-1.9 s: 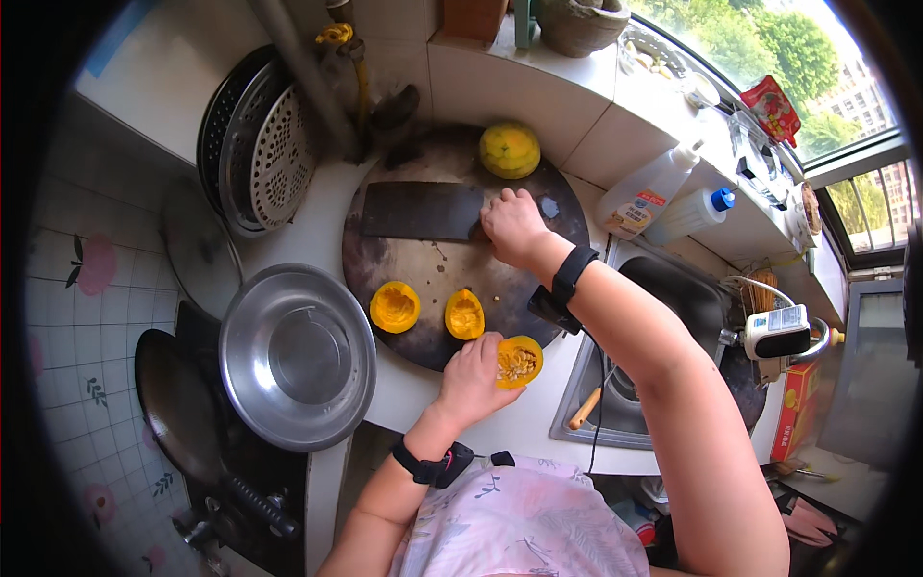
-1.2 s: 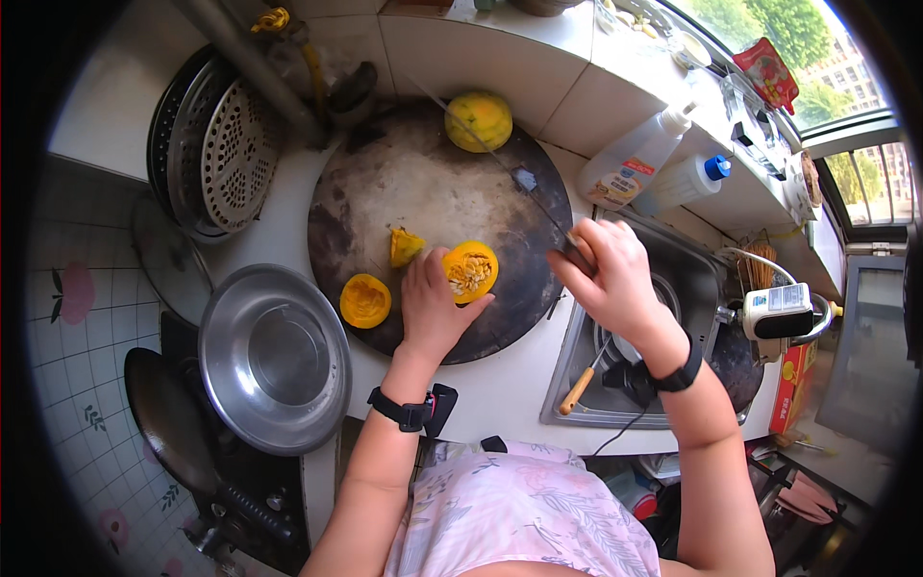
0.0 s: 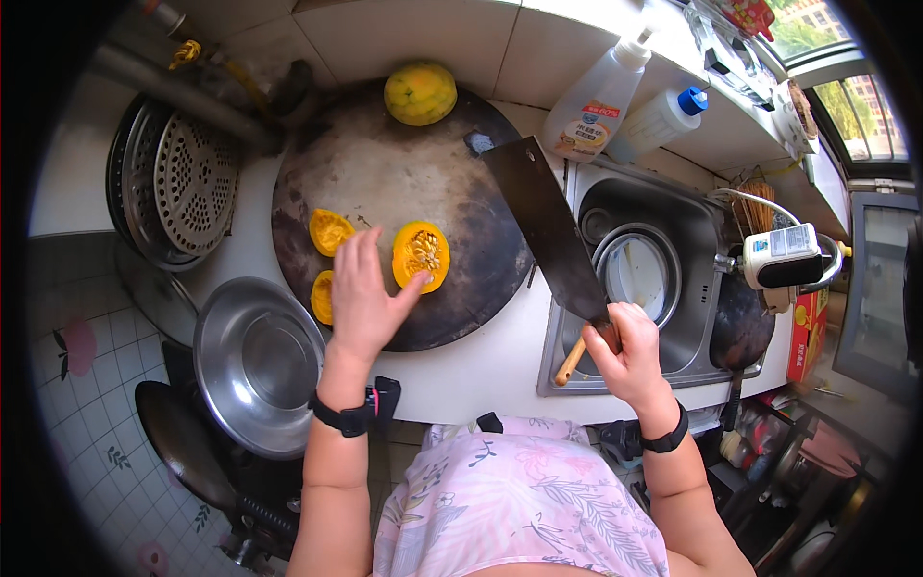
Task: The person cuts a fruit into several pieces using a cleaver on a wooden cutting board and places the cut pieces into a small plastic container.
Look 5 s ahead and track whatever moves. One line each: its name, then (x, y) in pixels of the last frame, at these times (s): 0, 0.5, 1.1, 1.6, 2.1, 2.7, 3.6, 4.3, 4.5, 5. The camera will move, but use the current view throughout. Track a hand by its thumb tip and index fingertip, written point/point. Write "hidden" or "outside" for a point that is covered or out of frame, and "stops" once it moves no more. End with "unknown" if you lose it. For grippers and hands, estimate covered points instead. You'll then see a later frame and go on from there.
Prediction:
cleaver with wooden handle: (548, 231) (493, 278) (456, 280) (453, 282) (450, 278) (443, 271) (579, 280) (595, 287) (566, 287) (577, 313)
orange pumpkin piece with seeds: (421, 257) (450, 271) (495, 191) stops
orange pumpkin quarter with seeds: hidden hidden hidden hidden hidden (445, 285) (475, 206) (462, 218) stops
peeled yellow-green pumpkin: (420, 94) (420, 94) (420, 94) (420, 94) (420, 94) (420, 94) (420, 94) (386, 153) (420, 267) (427, 284)
left hand: (409, 268)/(377, 227) (447, 306)/(422, 248) (374, 201)/(400, 183) (369, 211)/(388, 186) (371, 215)/(390, 200) (376, 244)/(351, 207) (492, 198)/(462, 139) (409, 181)/(369, 120) (439, 290)/(394, 226) (355, 310)/(322, 255)
right hand: (586, 335)/(602, 331) (559, 355)/(579, 352) (529, 340)/(551, 338) (521, 345)/(545, 340) (515, 341)/(538, 335) (512, 325)/(532, 322) (600, 360)/(615, 365) (607, 371)/(627, 383) (594, 375)/(614, 383) (596, 404)/(618, 414)

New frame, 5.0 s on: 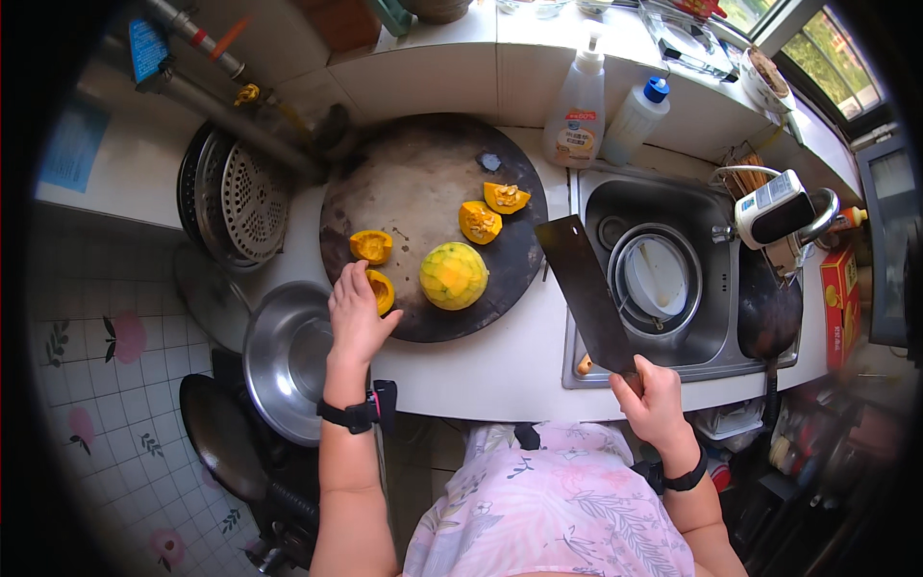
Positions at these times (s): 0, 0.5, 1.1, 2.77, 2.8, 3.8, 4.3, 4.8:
cleaver with wooden handle: (586, 293) (574, 326) (440, 268) (439, 269) (441, 269) (453, 270) (456, 257) (474, 280)
hollowed orange pumpkin piece: (378, 291) (357, 256) stops
peeled yellow-green pumpkin: (453, 276) (453, 276) (453, 276) (453, 276) (453, 276) (453, 276) (453, 276) (409, 293)
left hand: (393, 307)/(365, 257) (373, 274)/(349, 228) (369, 169)/(406, 163) (393, 181)/(412, 185) (395, 181)/(413, 186) (408, 177)/(426, 186) (447, 292)/(432, 258) (425, 316)/(388, 274)
right hand: (612, 379)/(636, 389) (609, 402)/(627, 405) (488, 339)/(512, 341) (467, 329)/(490, 335) (468, 327)/(491, 333) (477, 318)/(495, 327) (481, 314)/(500, 323) (507, 340)/(529, 348)

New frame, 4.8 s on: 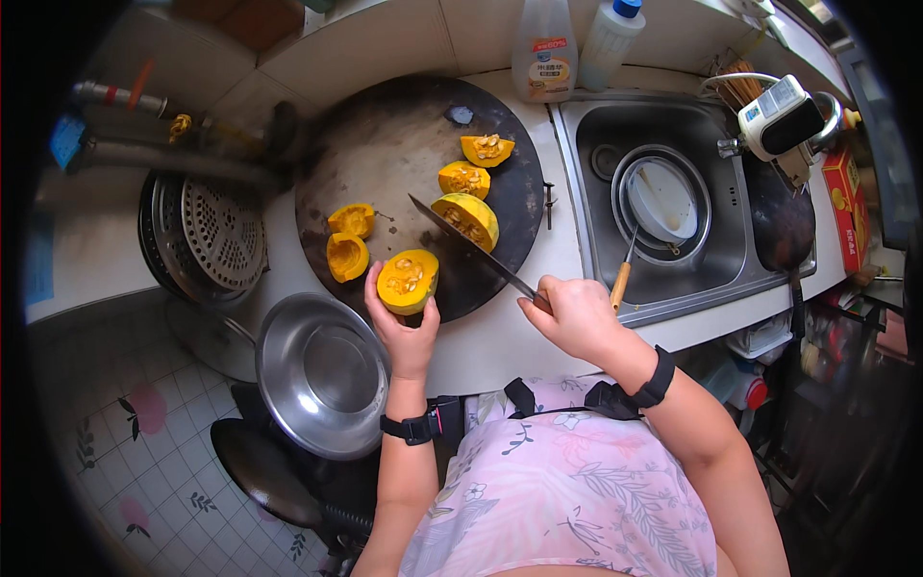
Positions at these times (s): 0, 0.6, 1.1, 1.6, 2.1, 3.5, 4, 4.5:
cleaver with wooden handle: (473, 248) (491, 249) (474, 262) (437, 291) (438, 298) (586, 259) (592, 267) (536, 226)
peeled yellow-green pumpkin: (407, 281) (445, 258) (443, 286) stops
yellow-green pumpkin piece: (467, 221) (467, 221) (467, 221) (467, 221) (467, 221) (475, 223) (417, 199) (402, 233)
left hand: (431, 299)/(379, 266) (457, 276)/(426, 234) (408, 286)/(373, 257) (342, 206)/(371, 184) (358, 221)/(372, 195) (488, 242)/(458, 181) (425, 209)/(399, 182) (395, 251)/(380, 213)
right hand: (523, 305)/(548, 307) (544, 313)/(569, 318) (535, 322)/(564, 322) (494, 345)/(524, 344) (487, 347)/(519, 348) (615, 347)/(633, 354) (617, 348)/(627, 356) (586, 304)/(611, 314)

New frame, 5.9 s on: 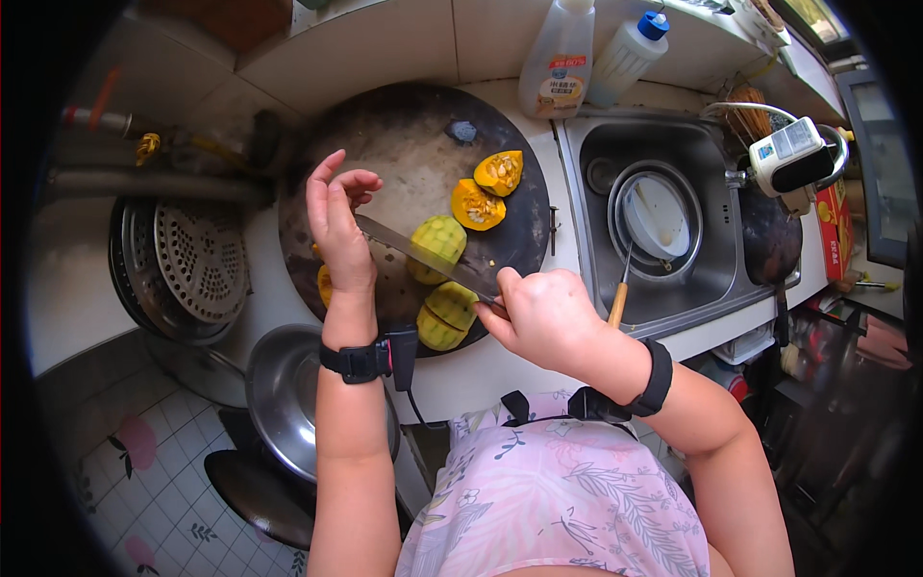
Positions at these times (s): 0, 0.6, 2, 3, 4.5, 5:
cleaver with wooden handle: (428, 257) (425, 259) (399, 138) (688, 228) hidden hidden
yellow-green pumpkin piece: (436, 250) (436, 250) (420, 262) (722, 367) (744, 340) (747, 339)
left hand: (337, 180)/(351, 156) (342, 199)/(354, 179) (440, 270)/(404, 241) (687, 384)/(727, 340) (732, 330)/(732, 334) (730, 328)/(731, 332)
right hand: (486, 306)/(511, 293) (480, 311)/(497, 292) (466, 143)/(458, 128) (706, 391)/(704, 347) (742, 335)/(736, 335) (742, 336)/(743, 335)

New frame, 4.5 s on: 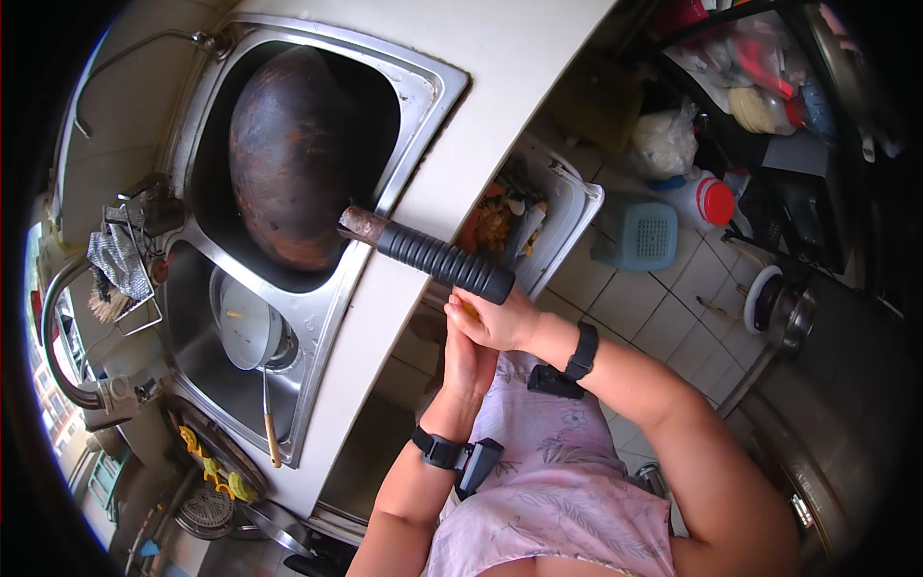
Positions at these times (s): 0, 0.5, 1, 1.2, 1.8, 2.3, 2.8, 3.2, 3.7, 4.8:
yellow-green pumpkin piece: (469, 306) (470, 300) (472, 295) (473, 292) (477, 284) (496, 290) (496, 303) (459, 345) (490, 308) (237, 478)
left hand: (446, 299)/(477, 284) (449, 292)/(482, 274) (452, 291)/(480, 272) (456, 285)/(477, 269) (450, 288)/(479, 264) (461, 274)/(487, 257) (462, 285)/(494, 270) (438, 327)/(472, 305) (493, 296)/(494, 276) (234, 475)/(234, 477)
right hand: (450, 308)/(458, 302) (463, 301)/(467, 292) (467, 306)/(462, 288) (465, 302)/(463, 286) (456, 290)/(465, 285) (478, 271)/(481, 277) (513, 199)/(515, 208) (519, 246)/(516, 237) (499, 299)/(497, 290) (591, 192)/(590, 165)

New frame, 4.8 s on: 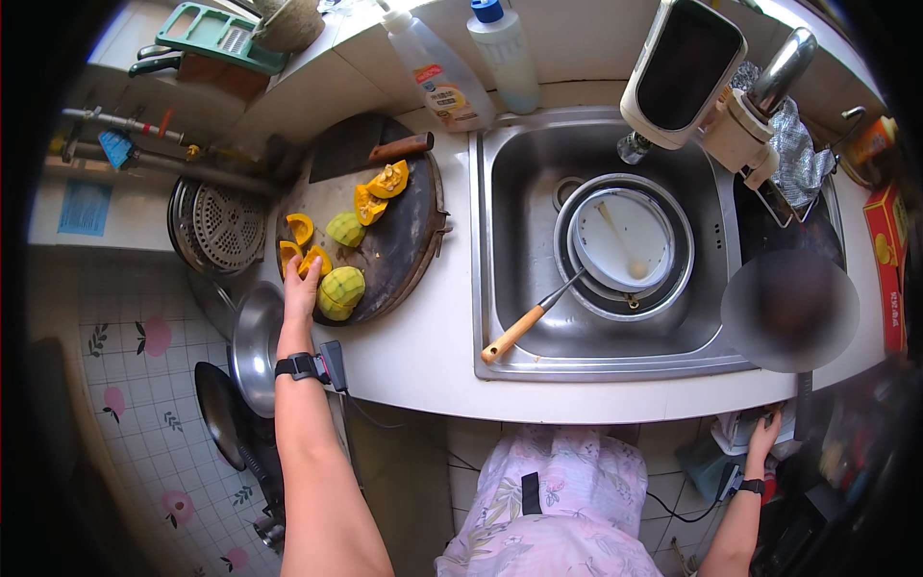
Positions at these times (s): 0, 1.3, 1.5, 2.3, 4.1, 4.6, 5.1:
yellow-green pumpkin piece: (314, 263) hidden hidden hidden hidden hidden (382, 285)
yellow-green pumpkin quarter: (345, 229) (719, 458) (733, 447) (734, 413) (741, 420) (743, 425) (665, 442)
left hand: (318, 258)/(302, 254) (720, 437)/(727, 444) (726, 425)/(732, 432) (728, 394)/(737, 398) (737, 394)/(746, 404) (742, 400)/(748, 410) (659, 471)/(665, 404)
right hand: (763, 422)/(777, 409) (762, 434)/(748, 443) (753, 449)/(753, 439) (739, 412)/(738, 414) (767, 395)/(759, 401) (765, 392)/(759, 387) (754, 405)/(760, 392)

